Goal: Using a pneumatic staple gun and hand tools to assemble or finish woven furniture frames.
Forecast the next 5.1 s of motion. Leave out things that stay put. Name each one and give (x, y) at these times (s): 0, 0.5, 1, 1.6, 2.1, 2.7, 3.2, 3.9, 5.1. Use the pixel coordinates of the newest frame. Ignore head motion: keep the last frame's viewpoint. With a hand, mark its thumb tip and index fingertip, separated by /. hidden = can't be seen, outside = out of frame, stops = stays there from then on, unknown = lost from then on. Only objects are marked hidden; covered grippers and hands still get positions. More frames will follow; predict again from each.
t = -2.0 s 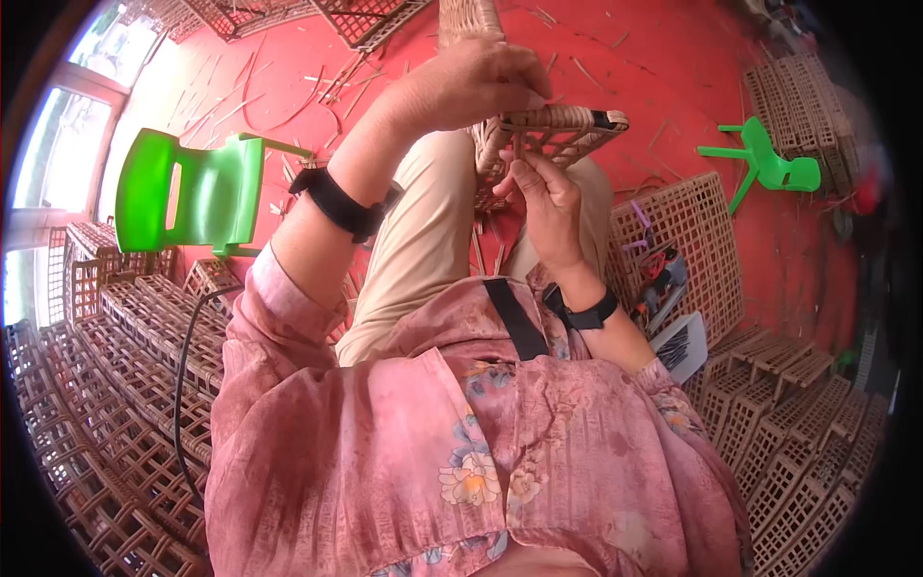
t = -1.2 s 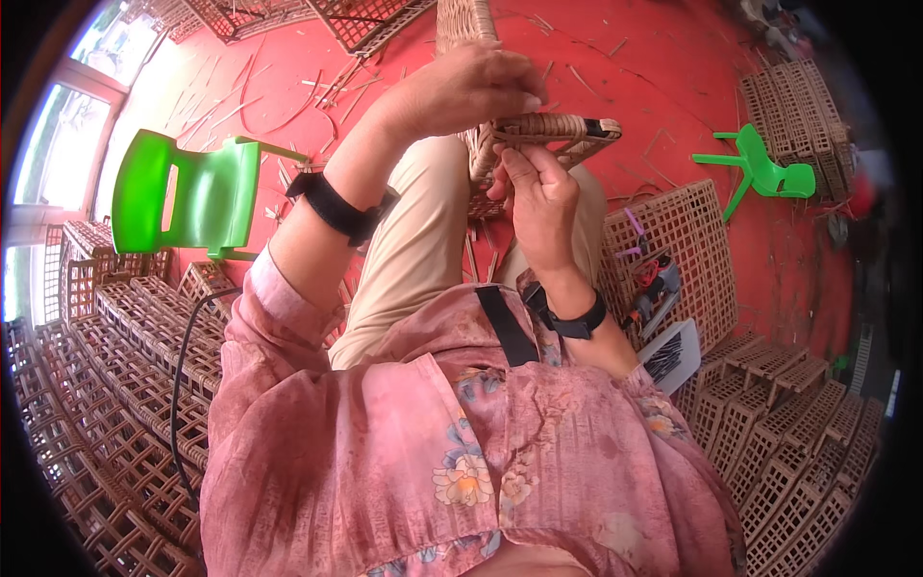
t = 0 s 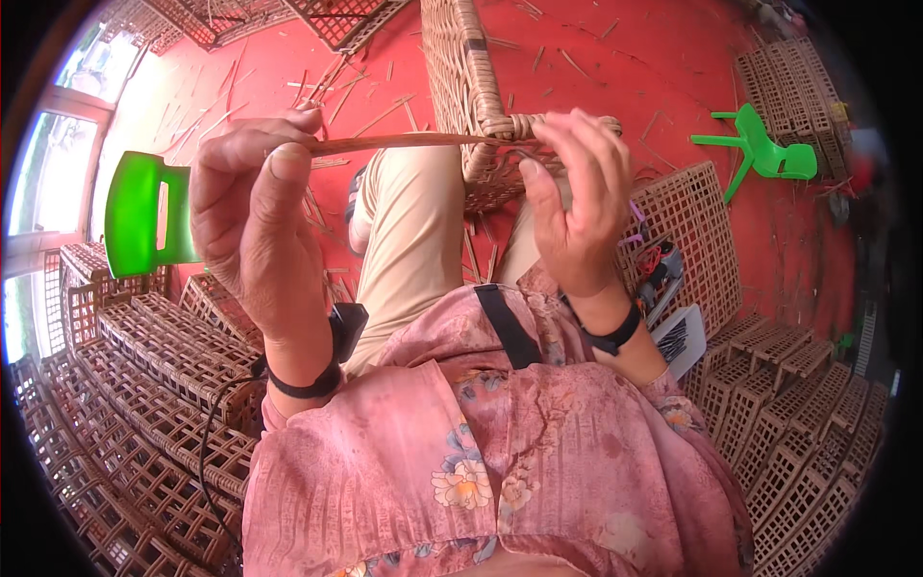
woven rattan furniture frame: (479, 108) (469, 98) (467, 104) (463, 100) (467, 100) (540, 72) (495, 114) (498, 115) (474, 114)
rattan binding strip: (389, 141) (405, 108) (355, 130) (339, 85) (385, 92) (339, 127) (346, 104) (345, 89) (397, 77)
grey pneumatic staple gun: (660, 277) (660, 277) (660, 277) (660, 277) (660, 277) (660, 277) (659, 272) (695, 292) (539, 274)
left hand: (295, 153)/(286, 145) (397, 134)/(453, 212) (342, 141)/(366, 219) (325, 100)/(347, 182) (355, 66)/(402, 67) (447, 141)/(452, 117) (441, 160)/(431, 115) (441, 147)/(427, 104) (472, 131)/(474, 130)
right hand: (535, 159)/(548, 130) (512, 130)/(518, 118) (511, 95)/(532, 105) (506, 119)/(530, 114) (501, 140)/(524, 119) (587, 177)/(614, 147) (644, 277)/(654, 284) (681, 281)/(686, 279) (553, 300)/(575, 250)

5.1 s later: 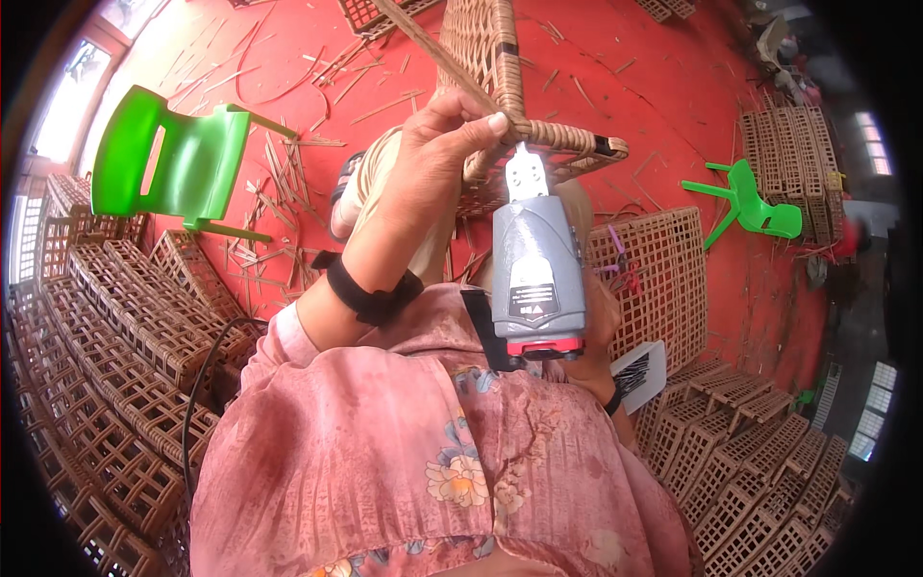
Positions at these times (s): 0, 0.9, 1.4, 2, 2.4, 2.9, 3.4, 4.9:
woven rattan furniture frame: (502, 108) (503, 100) (502, 98) (491, 95) (495, 67) (517, 41) (506, 52) (513, 43)
rattan binding strip: (440, 58) (436, 55) (439, 54) (441, 56) (406, 86) (357, 63) (327, 82) (352, 68)
grey pneumatic staple gun: (537, 267) (514, 260) (508, 261) (555, 269) (635, 254) (628, 300) (637, 311) (631, 322)
left hand: (496, 124)/(499, 123) (495, 107)/(503, 126) (490, 101)/(499, 123) (473, 101)/(486, 117) (474, 152)/(453, 138) (450, 136)/(423, 112) (436, 145)/(415, 118) (449, 142)/(434, 125)
right hand: (541, 298)/(570, 253) (535, 280)/(553, 240) (519, 273)/(541, 240) (551, 272)/(578, 243) (608, 275)/(644, 260) (608, 306)/(627, 303) (615, 311)/(633, 316) (626, 267)/(633, 255)

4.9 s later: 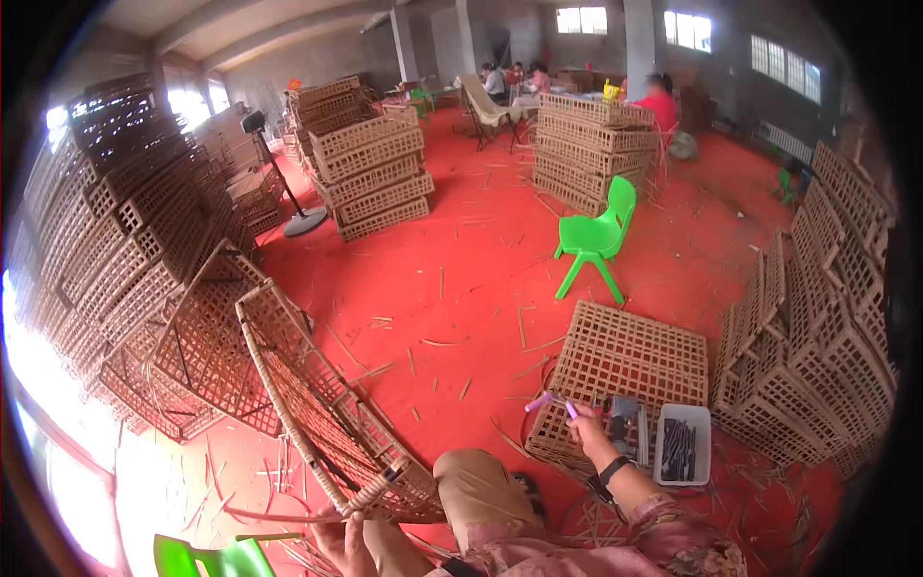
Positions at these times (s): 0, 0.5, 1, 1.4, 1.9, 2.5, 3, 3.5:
woven rattan furniture frame: (335, 418) (319, 430) stops
purple-handled snips: (555, 402) (437, 491) (413, 533) (410, 540) (409, 538) (451, 513) (430, 512) (427, 507)
left hand: (353, 516)/(339, 513) (380, 575)/(387, 550) outside outside outside/(396, 573) (410, 559)/(424, 526) (400, 543)/(410, 523) (381, 538)/(395, 522)
right hand: (569, 421)/(566, 406) (483, 513)/(456, 479) (432, 543)/(418, 521) (426, 542)/(403, 515) (445, 559)/(415, 541) (501, 548)/(467, 523) (471, 564)/(492, 564) (457, 551)/(478, 564)

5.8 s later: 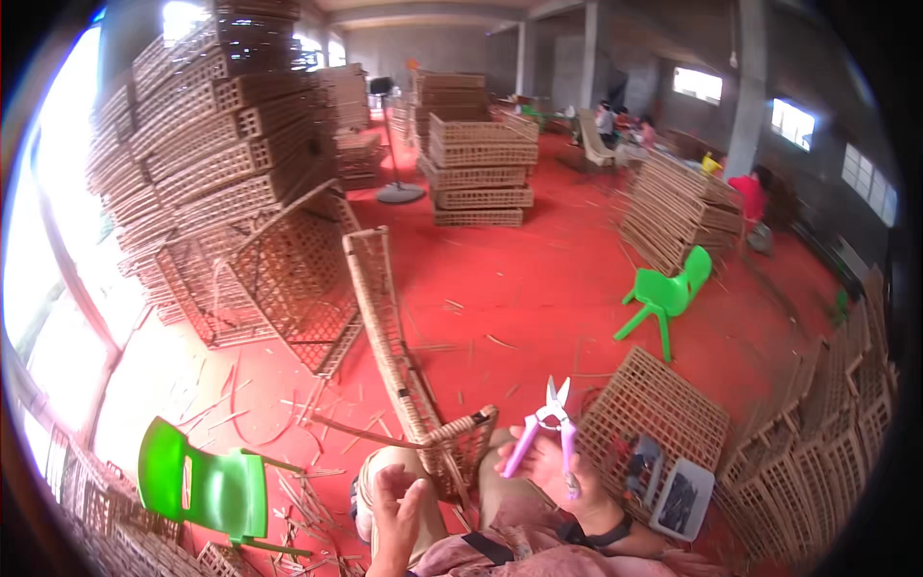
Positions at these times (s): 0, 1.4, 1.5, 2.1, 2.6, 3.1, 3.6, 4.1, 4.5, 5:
woven rattan furniture frame: (407, 375) (407, 375) (407, 375) (407, 375) (407, 375) (407, 375) (442, 411) (444, 387) (434, 391) (464, 399)
rattan binding strip: (361, 433) (425, 499) (420, 499) (416, 496) (415, 496) hidden hidden hidden hidden hidden
purple-handled snips: (548, 426) (449, 430) (447, 429) (448, 427) (446, 429) (491, 387) (569, 428) (593, 451) (610, 422) (600, 434)
left hand: (420, 483)/(401, 467) (445, 473)/(440, 460) (444, 471)/(438, 457) (444, 468)/(440, 455) (442, 468)/(437, 453) (410, 451)/(395, 438) (414, 436)/(400, 423) (378, 454)/(357, 428) (371, 451)/(336, 421) (424, 457)/(391, 425)
right hand: (581, 458)/(514, 428) (479, 423)/(459, 397) (479, 422)/(457, 394) (492, 401)/(457, 392) (491, 401)/(457, 390) (509, 414)/(513, 351) (554, 439)/(563, 437) (578, 454)/(582, 458) (602, 427)/(609, 434) (605, 421)/(629, 419)

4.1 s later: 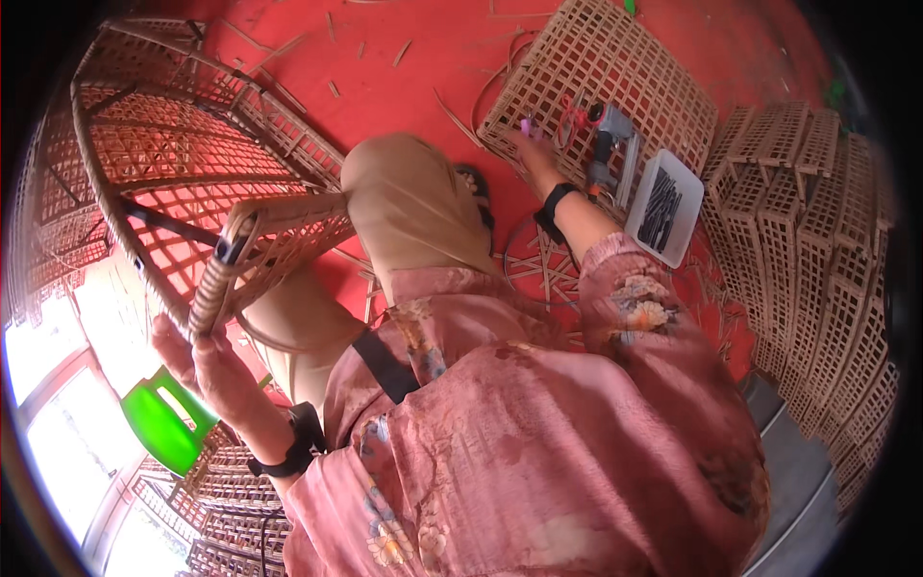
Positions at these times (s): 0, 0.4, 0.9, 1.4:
woven rattan furniture frame: (202, 188) (208, 191) (174, 264) (142, 378)
purple-handled snips: (526, 130) (545, 87) (532, 104) (532, 104)
left hand: (196, 341)/(169, 316) (186, 348)/(149, 333) (225, 328)/(175, 307) (203, 304)/(199, 274)
right hand: (506, 132)/(515, 133) (535, 92)/(547, 99) (538, 85)/(575, 81) (299, 328)/(267, 341)

